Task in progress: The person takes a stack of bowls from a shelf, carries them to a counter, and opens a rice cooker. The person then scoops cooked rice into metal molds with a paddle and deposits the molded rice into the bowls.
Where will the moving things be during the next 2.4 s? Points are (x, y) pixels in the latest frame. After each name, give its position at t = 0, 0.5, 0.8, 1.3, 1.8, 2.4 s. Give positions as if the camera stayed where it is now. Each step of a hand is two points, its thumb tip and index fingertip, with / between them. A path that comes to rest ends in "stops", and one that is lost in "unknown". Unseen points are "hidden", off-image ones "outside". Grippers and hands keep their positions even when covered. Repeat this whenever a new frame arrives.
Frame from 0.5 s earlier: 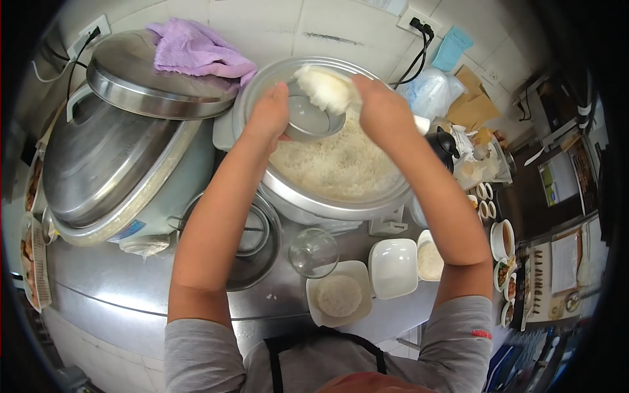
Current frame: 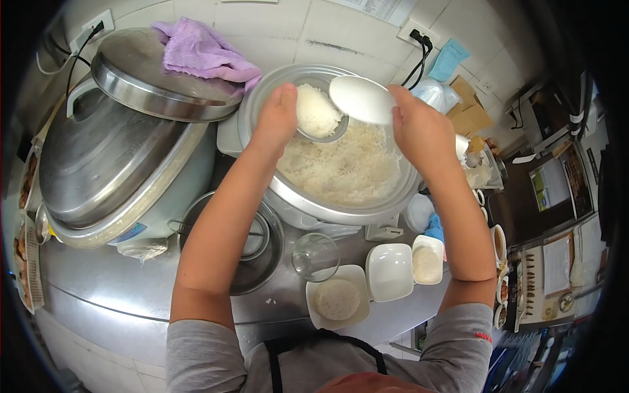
small round metal rice mold: (318, 114) (310, 105) stops
white plastic rice paddle: (383, 106) (398, 104) (395, 139) (386, 172) (370, 178) (360, 183)
left hand: (290, 87)/(297, 89) (285, 86)/(286, 80) (282, 87)/(281, 85) (285, 88)/(279, 84) (285, 86)/(279, 82) (292, 96)/(290, 97)
right hand: (404, 112)/(397, 93) (407, 98)/(406, 90) (398, 144)/(399, 144) (397, 169)/(395, 169) (382, 179)/(375, 173) (372, 180)/(363, 172)

